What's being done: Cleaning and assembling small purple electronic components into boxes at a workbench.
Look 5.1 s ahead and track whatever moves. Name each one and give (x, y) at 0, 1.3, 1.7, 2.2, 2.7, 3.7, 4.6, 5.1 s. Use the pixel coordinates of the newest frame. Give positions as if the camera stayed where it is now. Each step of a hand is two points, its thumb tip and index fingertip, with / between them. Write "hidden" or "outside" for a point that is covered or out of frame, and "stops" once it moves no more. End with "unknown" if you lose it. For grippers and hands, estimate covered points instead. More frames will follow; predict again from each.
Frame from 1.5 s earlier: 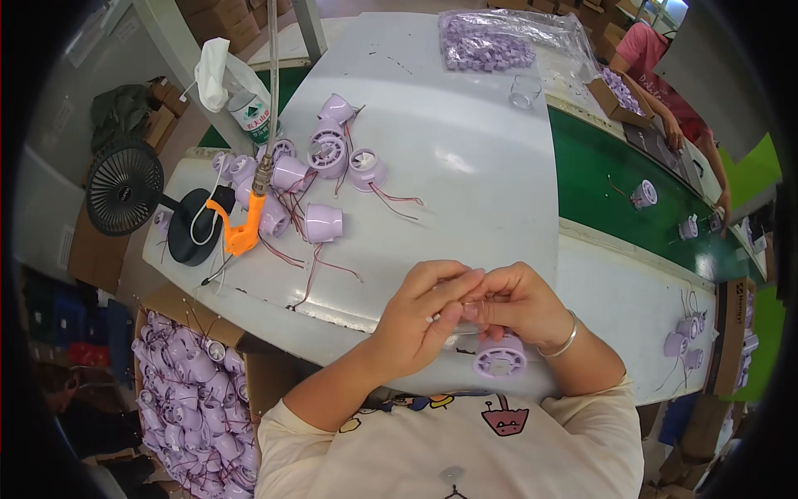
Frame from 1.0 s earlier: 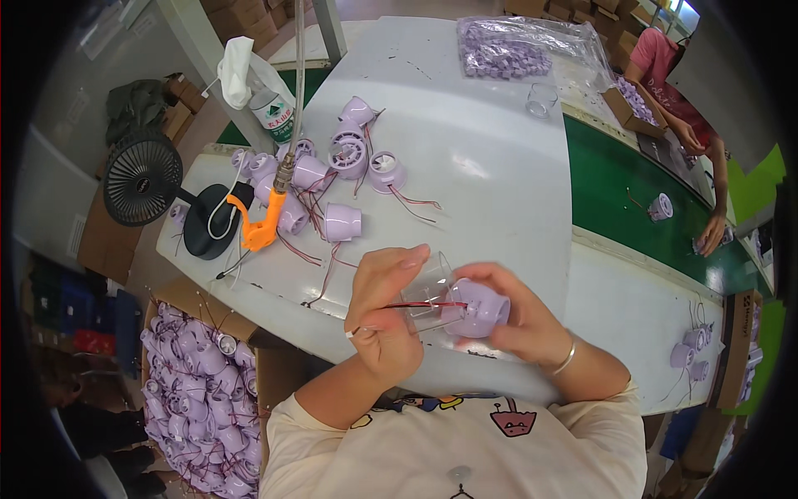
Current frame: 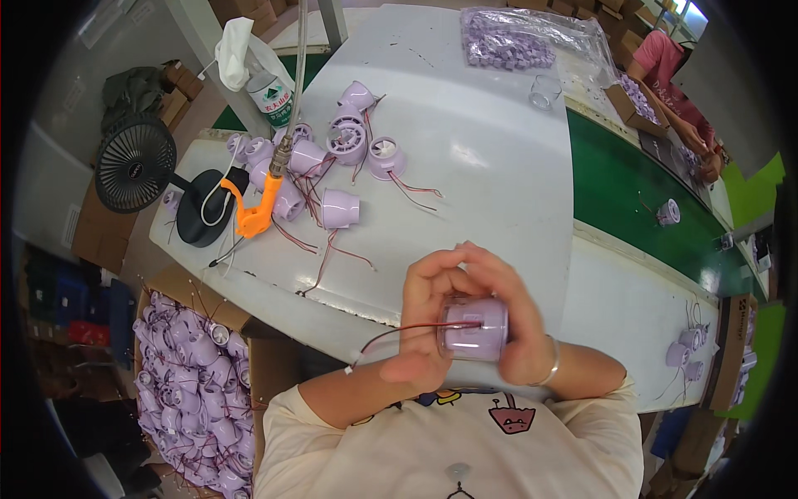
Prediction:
purple fan housing with wires: (478, 329) (471, 313) (468, 305) (513, 270) (628, 177) (631, 190) stops
clear plastic shell: (459, 329) (470, 325) (465, 319) (506, 281) hidden hidden hidden hidden
purple fan housing with wires: (339, 208) (339, 208) (339, 208) (339, 208) (340, 215) (441, 323) (505, 240) (466, 299)
clear plastic shell: (545, 91) (545, 91) (545, 91) (545, 91) (545, 91) (545, 91) (444, 245) (445, 286)
left hand: (386, 389)/(455, 251) (447, 260)/(495, 284) (446, 255)/(493, 278) (487, 249)/(484, 236) (365, 229)/(321, 198) (441, 354)/(436, 284) (441, 272)/(406, 233) (448, 322)/(414, 257)
right hand: (522, 347)/(478, 267) (461, 360)/(481, 272) (460, 357)/(477, 265) (510, 299)/(520, 220) (591, 144)/(615, 124) (446, 357)/(425, 277) (483, 254)/(480, 247) (458, 290)/(450, 284)

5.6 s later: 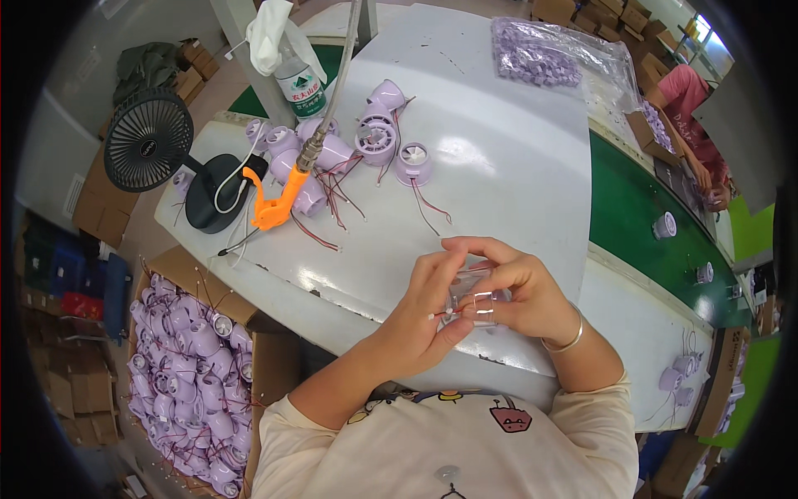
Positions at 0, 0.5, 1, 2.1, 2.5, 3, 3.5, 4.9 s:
purple fan housing with wires: (494, 307) (493, 330) (507, 296) (485, 296) (463, 299) (571, 208) hidden hidden
clear plastic shell: (469, 294) (445, 296) (443, 299) (468, 300) (459, 309) (570, 209) hidden hidden
orange air blow gun: (276, 206) (276, 206) (276, 206) (276, 206) (276, 206) (276, 206) (276, 206) (185, 349)
purple fan housing with white sticker: hidden hidden hidden hidden hidden hidden (101, 458) (158, 348)
left hand: (479, 322)/(478, 257) (394, 283)/(435, 231) (368, 306)/(390, 213) (518, 342)/(475, 247) (436, 251)/(482, 267) (494, 289)/(486, 259) outside (167, 358)/(132, 347)
right hand: (468, 315)/(463, 304) (494, 285)/(450, 269) (477, 341)/(490, 247) (509, 292)/(473, 242) (454, 353)/(474, 252) (556, 240)/(577, 183) (570, 136)/(589, 94) (198, 315)/(167, 304)

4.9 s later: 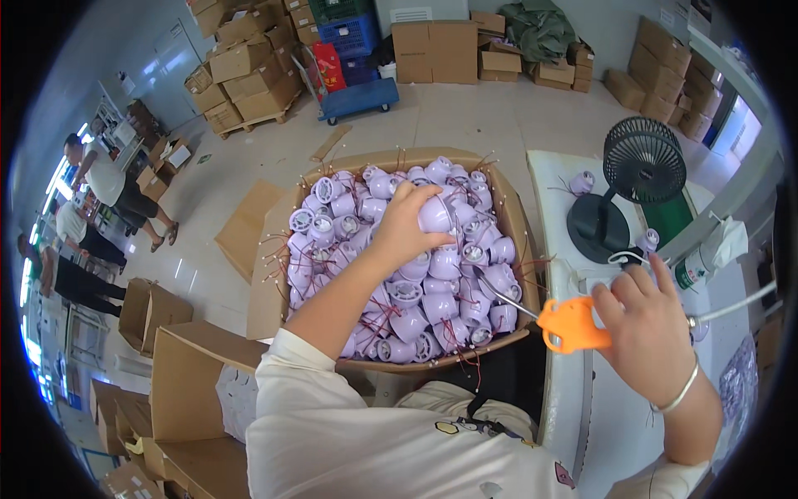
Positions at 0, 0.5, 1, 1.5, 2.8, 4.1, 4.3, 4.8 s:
orange air blow gun: (576, 327) (584, 317) (585, 343) (581, 358) (636, 458) (652, 422) stops
purple fan housing with white sticker: (435, 215) (447, 236) (406, 248) hidden hidden (408, 266) stops
purple fan housing with wires: hidden hidden hidden (417, 236) (603, 335) hidden hidden hidden
pair of purple fan housings: hidden hidden hidden hidden hidden (366, 349) (337, 324) (346, 301)
left hand: (447, 238)/(434, 189) (465, 251)/(443, 214) (395, 218)/(423, 220) (409, 275)/(423, 246) (595, 359)/(616, 325) (375, 371)/(366, 316) (354, 341)/(335, 298) (358, 301)/(341, 284)
right hand: (608, 330)/(608, 297) (600, 341)/(610, 324) (602, 350)/(615, 338) (607, 363)/(606, 337) (641, 468)/(653, 447) (652, 446)/(668, 411) (654, 445)/(670, 410) (657, 431)/(664, 403)

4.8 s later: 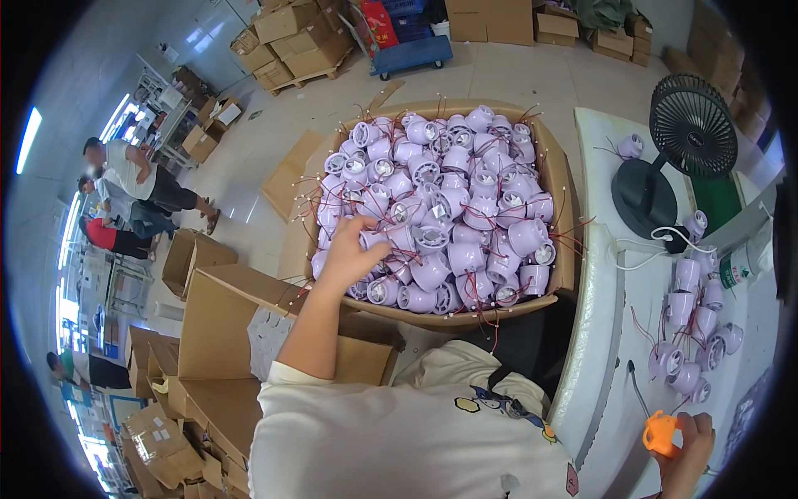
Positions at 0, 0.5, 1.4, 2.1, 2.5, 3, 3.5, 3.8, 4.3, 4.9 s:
orange air blow gun: (662, 434) (663, 430) (661, 429) (636, 383) (668, 374) (676, 373) (636, 468) (650, 468) (661, 444) (649, 439)
pair of purple fan housings: (373, 243) (377, 245) (383, 235) (531, 212) (559, 237) (565, 247) (698, 330) (698, 337) hidden hidden
left hand: (385, 244)/(370, 227) (394, 237)/(363, 215) (394, 240)/(378, 229) (511, 232)/(541, 161) (563, 239)/(569, 194) (555, 211)/(584, 235) (694, 349)/(708, 317) (683, 350)/(711, 317) (441, 220)/(470, 194) (461, 227)/(479, 190)
right hand: (666, 445)/(681, 415) (666, 441)/(682, 410) (659, 445)/(680, 415) (659, 395)/(679, 373) (665, 392)/(685, 387) (672, 396)/(688, 391) (639, 480)/(660, 460) (642, 483)/(672, 458) (647, 469)/(681, 437) (641, 456)/(670, 432)

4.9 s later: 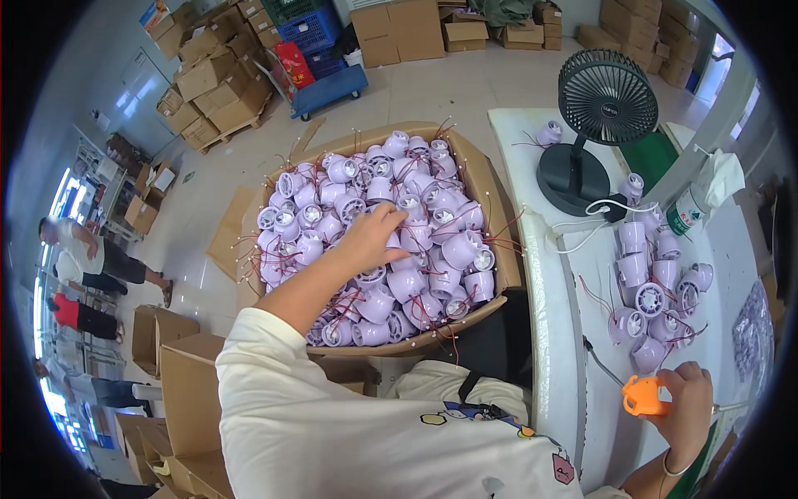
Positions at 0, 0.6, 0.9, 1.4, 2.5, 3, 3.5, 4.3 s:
orange air blow gun: (645, 397) (599, 340) (636, 355) (630, 347) (652, 431) (663, 411) (658, 400) (656, 395)
pair of purple fan housings: (391, 232) (482, 239) (504, 251) (479, 254) (697, 291) hidden hidden hidden
purple fan housing with wires: hidden hidden hidden hidden hidden (356, 234) (330, 230) (321, 235)
left hand: (397, 254)/(405, 215) (461, 264)/(475, 223) (488, 277)/(501, 234) (452, 242)/(504, 238) (683, 324)/(690, 285) (360, 251)/(372, 232) (334, 255)/(335, 214) (309, 259)/(316, 227)
right hand: (643, 413)/(663, 384) (623, 368)/(637, 352) (639, 370)/(658, 362) (630, 374)/(649, 363) (649, 448)/(672, 419) (665, 421)/(676, 391) (659, 415)/(673, 382) (653, 424)/(674, 387)

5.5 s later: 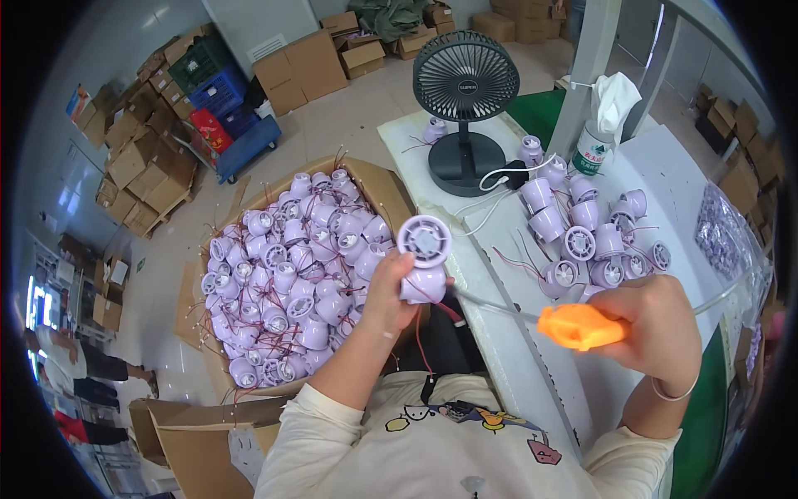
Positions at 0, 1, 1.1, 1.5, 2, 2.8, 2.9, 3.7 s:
orange air blow gun: (582, 327) (596, 374) (594, 373) (609, 309) stops
purple fan housing with wires: (424, 241) (629, 218) (607, 230) (458, 354) (456, 334) (463, 333) (464, 330) (506, 338)
purple fan housing with wires: (423, 284) (602, 225) hidden hidden hidden hidden hidden hidden
plastic water bottle with green label: (592, 148) (592, 148) (592, 148) (592, 148) (595, 150) (644, 91) (638, 101) (620, 147)
white cloth: (612, 105) (612, 105) (612, 105) (612, 105) (625, 119) (691, 135) (695, 126) (740, 153)
left hand: (413, 257)/(425, 236) (616, 244)/(623, 197) (592, 265)/(597, 207) (448, 374)/(459, 334) (452, 353)/(454, 317) (458, 349)/(461, 317) (459, 348)/(462, 315) (498, 358)/(505, 312)
right hand: (587, 348)/(601, 324) (606, 368)/(606, 354) (604, 367)/(605, 351) (622, 152)/(630, 139) (661, 94)/(651, 100) (703, 138)/(698, 120) (719, 133)/(710, 118) unknown

